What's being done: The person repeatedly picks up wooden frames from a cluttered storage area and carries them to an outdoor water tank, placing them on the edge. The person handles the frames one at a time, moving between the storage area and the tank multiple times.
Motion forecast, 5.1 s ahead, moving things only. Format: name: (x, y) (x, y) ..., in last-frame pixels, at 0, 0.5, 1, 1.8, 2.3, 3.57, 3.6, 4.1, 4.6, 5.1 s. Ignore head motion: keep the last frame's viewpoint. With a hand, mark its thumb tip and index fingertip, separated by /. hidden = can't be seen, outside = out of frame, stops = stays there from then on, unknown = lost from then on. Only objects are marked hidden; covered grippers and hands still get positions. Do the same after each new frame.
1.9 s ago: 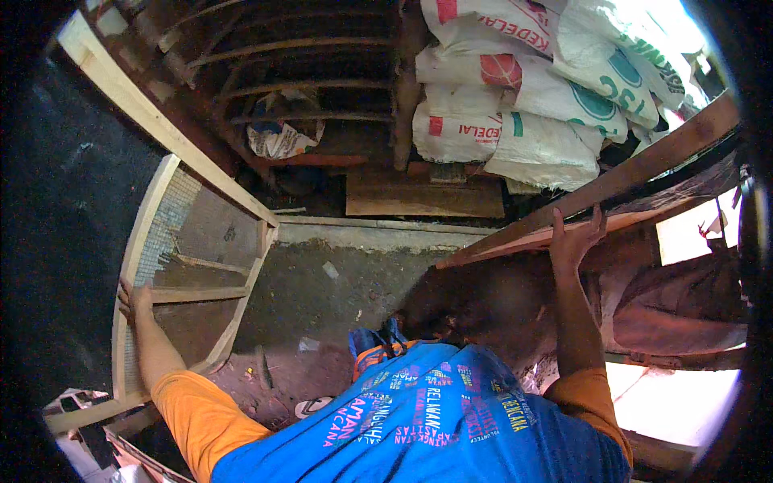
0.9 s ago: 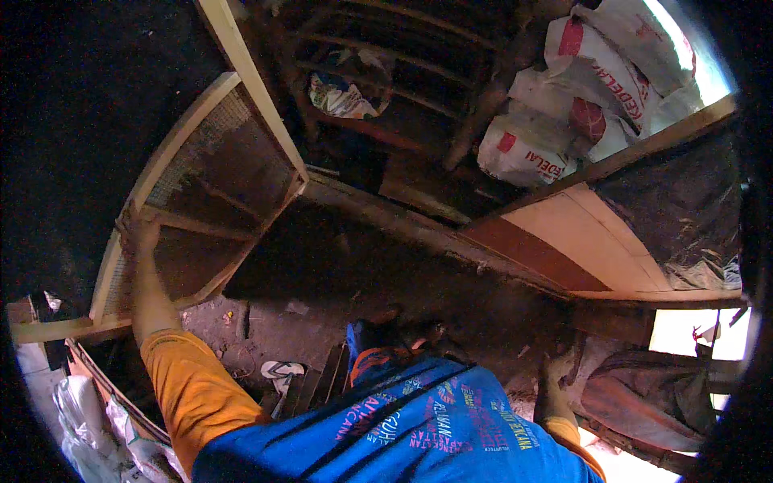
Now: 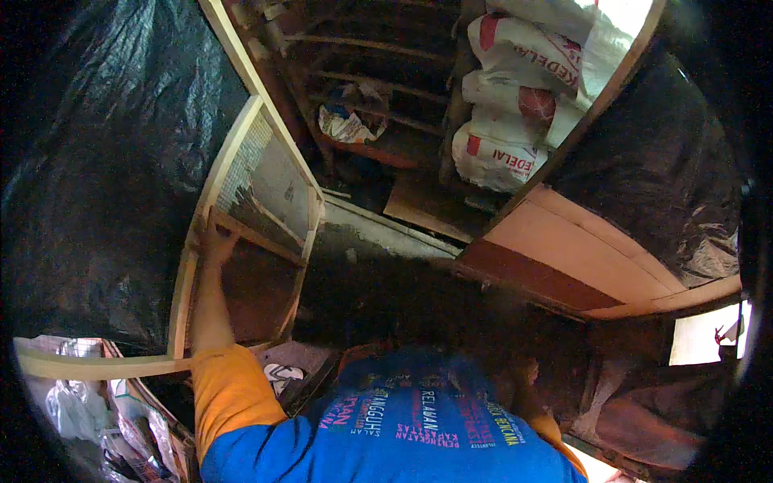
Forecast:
wood-framed door with wire mesh and black plastic: (175, 205) (187, 248) (189, 258) (305, 238) (487, 105) (501, 212) (501, 210) (478, 210) hidden hidden
studded wooden frame with worn edge: hidden hidden hidden hidden hidden (350, 443) (350, 443) (350, 443) (366, 436) (412, 394)
left hand: (235, 230)/(211, 203) (163, 369)/(135, 430) (177, 418)/(154, 417) (479, 290)/(441, 293) (561, 162)/(558, 127) (564, 188)/(567, 153) (564, 188)/(567, 153) (564, 176)/(572, 147) (458, 373)/(487, 395) (400, 394)/(397, 420)
right hand: (511, 359)/(530, 353) (528, 391)/(540, 389) (508, 339)/(515, 337) (509, 381)/(511, 382) (498, 413)/(499, 416) (426, 408)/(418, 416) (420, 405)/(412, 413) (332, 433)/(328, 454) (339, 436)/(332, 453) (375, 391)/(379, 409)

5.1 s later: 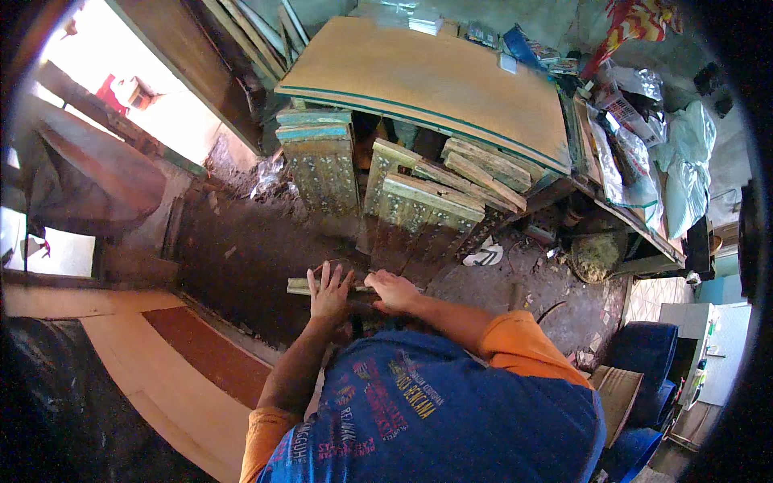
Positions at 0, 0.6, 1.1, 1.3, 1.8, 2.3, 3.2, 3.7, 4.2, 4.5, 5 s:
studded wooden frame with worn edge: (338, 291) (355, 305) (350, 309) (335, 318) (255, 349) (230, 384) (187, 341) (151, 295) (139, 238) (134, 210) (141, 174)
studded wooden frame with thick pale edge: (423, 232) (423, 232) (417, 221) (414, 224) (397, 256) (323, 262) (182, 214) (161, 182) (141, 150) (134, 132) (148, 106)
long brown wooden frame: (453, 188) (453, 188) (453, 192) (447, 197) (433, 237) (361, 228) (195, 176) (172, 153) (153, 119) (145, 102) (155, 85)
left hand: (350, 300)/(352, 269) (341, 321)/(337, 299) (329, 325)/(326, 311) (312, 327)/(310, 321) (234, 390)/(230, 391) (221, 409)/(214, 405) (173, 366)/(169, 366) (135, 314)/(131, 314) (122, 252)/(119, 253) (116, 225)/(113, 223) (122, 185)/(120, 183)
right hand: (377, 306)/(371, 284) (441, 222)/(447, 195) (448, 217)/(455, 178) (447, 216)/(456, 179) (428, 256)/(417, 205) (371, 260)/(352, 199) (206, 203)/(189, 155) (180, 171)/(165, 138) (158, 133)/(148, 106) (149, 115)/(144, 90) (156, 99)/(155, 75)

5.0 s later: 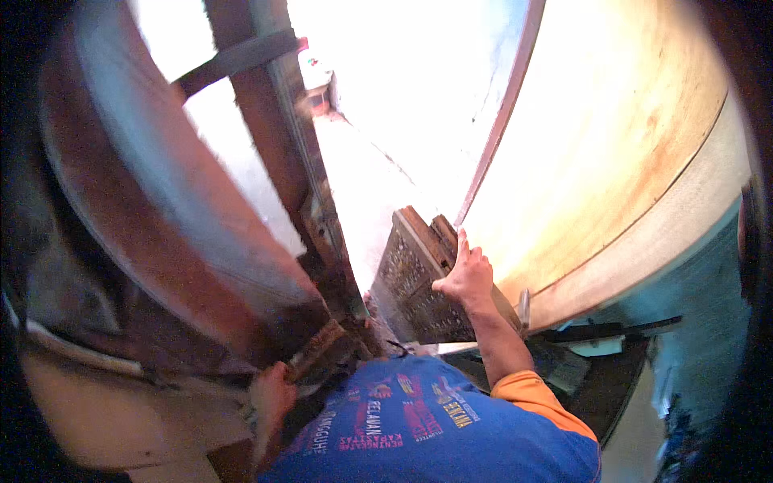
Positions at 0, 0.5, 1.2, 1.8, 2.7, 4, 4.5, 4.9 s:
studded wooden frame with worn edge: (320, 356) (371, 313) (391, 255) (380, 206) (354, 161) (280, 108) (276, 99) (264, 97)
studded wooden frame with thick pale edge: (417, 278) (442, 261) (438, 252) (423, 193) (411, 138) (357, 90) (335, 79) (319, 72)
long brown wooden frame: (457, 251) (466, 242) (459, 242) (451, 180) (429, 128) (374, 77) (349, 68) (331, 58)
left hand: (289, 384)/(283, 374) (338, 324)/(332, 312) (370, 256)/(362, 248) (372, 225)/(363, 221) (348, 170)/(338, 170) (273, 110)/(267, 111) (266, 100)/(261, 102) (259, 99)/(255, 101)
right hand: (442, 284)/(469, 229) (455, 268)/(478, 229) (450, 264)/(471, 227) (443, 196)/(458, 162) (425, 140)/(429, 115) (371, 86)/(376, 71) (348, 75)/(349, 62) (331, 65)/(332, 53)

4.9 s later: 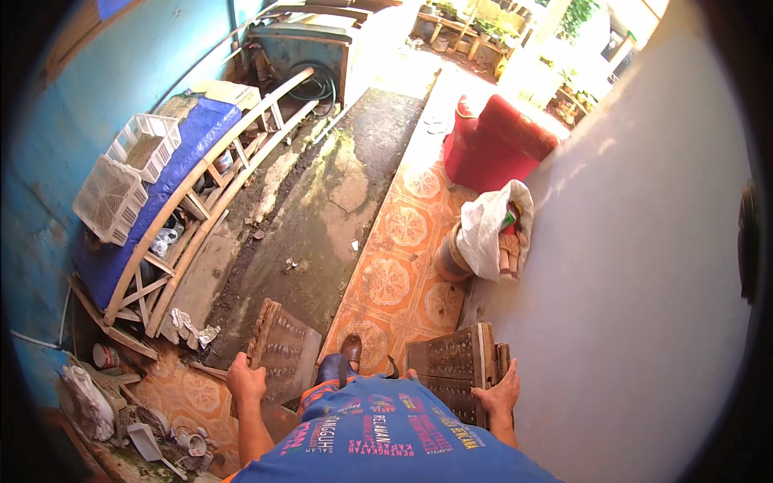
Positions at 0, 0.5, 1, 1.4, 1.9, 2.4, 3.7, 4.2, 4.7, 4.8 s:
studded wooden frame with worn edge: (284, 354) (289, 242) (307, 168) (315, 135) (330, 84) (357, 53) (394, 30) stops
studded wooden frame with thick pale edge: (449, 372) (451, 280) (440, 186) (428, 149) (425, 115) (427, 86) (442, 46) (431, 33) (421, 23) (420, 22)
long brown wooden frame: (502, 368) (497, 276) (474, 184) (461, 141) (454, 106) (448, 86) (457, 45) (445, 30) (432, 19) (433, 19)
left hand: (259, 369)/(248, 364) (263, 260)/(252, 252) (277, 169)/(265, 166) (293, 136)/(286, 134) (317, 86)/(312, 82) (344, 48)/(340, 46) (387, 28)/(383, 26) (390, 29)/(387, 27) (394, 25)/(390, 24) (394, 24)/(391, 23)
right hand: (479, 390)/(519, 359) (477, 295)/(511, 263) (465, 202)/(487, 176) (452, 157)/(474, 135) (444, 116)/(464, 103) (441, 92)/(457, 83) (454, 48)/(462, 43) (445, 34)/(445, 27) (435, 23)/(428, 16) (433, 23)/(426, 15)

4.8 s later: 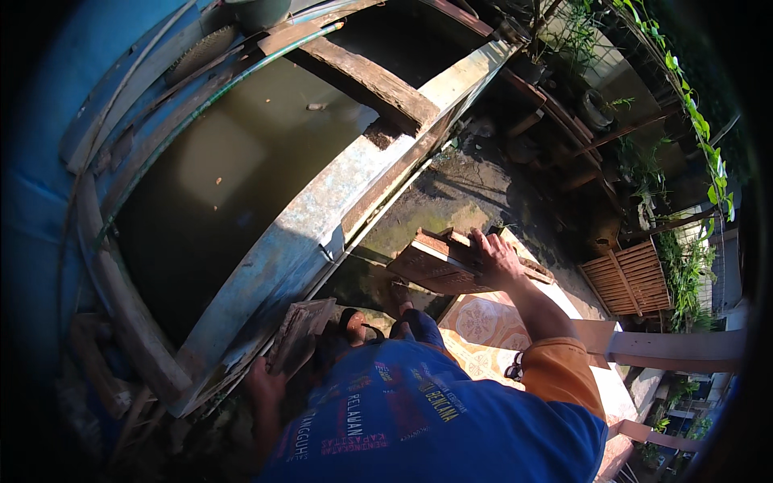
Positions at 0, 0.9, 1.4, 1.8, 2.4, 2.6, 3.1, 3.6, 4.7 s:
studded wooden frame with worn edge: (300, 339) (358, 323) (362, 325) (361, 318) (362, 322) (360, 326) (345, 340) (343, 332) (411, 271)
studded wooden frame with thick pale edge: (435, 266) (445, 191) (434, 183) (439, 180) (436, 185) (434, 193) (387, 226) stops
long brown wooden frame: (489, 255) (453, 156) (437, 142) (428, 150) stops
left hand: (280, 369)/(269, 365) (340, 373)/(329, 375) (349, 376)/(338, 378) (349, 369)/(338, 371) (349, 374)/(337, 377) (348, 377)/(335, 379) (328, 387)/(320, 388) (333, 369)/(323, 366) (393, 306)/(386, 299)
right hand: (481, 276)/(476, 230) (451, 176)/(427, 165) (436, 157)/(412, 147) (436, 166)/(440, 140) (427, 167)/(425, 168) (428, 186)/(435, 186) (371, 219)/(382, 216) (419, 211)/(429, 193) (434, 155)/(428, 133)

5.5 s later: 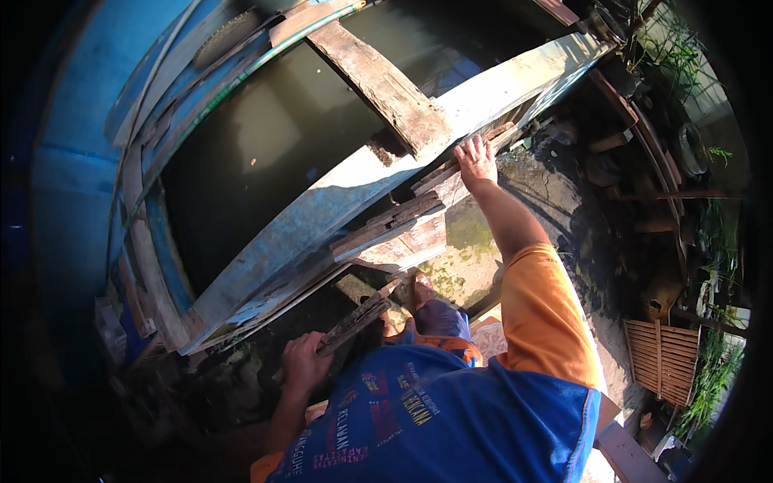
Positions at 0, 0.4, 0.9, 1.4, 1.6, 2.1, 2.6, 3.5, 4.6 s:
studded wooden frame with worn edge: (356, 320) (359, 317) (359, 317) (433, 260) (474, 231) (517, 195) (490, 178) (478, 166) (478, 166)
long brown wooden frame: (465, 169) (479, 171) (530, 212) (540, 280) (536, 294) (538, 302) (533, 298) (483, 260) (447, 238)
left hand: (329, 349)/(325, 340) (332, 350)/(326, 343) (330, 347)/(324, 338) (401, 294)/(387, 279) (443, 261)/(429, 245) (496, 197)/(492, 180) (484, 178)/(476, 159) (328, 330)/(315, 313) (337, 423)/(336, 421)
right hand: (466, 158)/(459, 145) (482, 147)/(478, 143) (560, 200)/(550, 194) (558, 278)/(552, 274) (554, 297)/(547, 292) (552, 308)/(547, 304) (544, 306)/(540, 304) (480, 254)/(476, 253) (460, 363)/(469, 362)

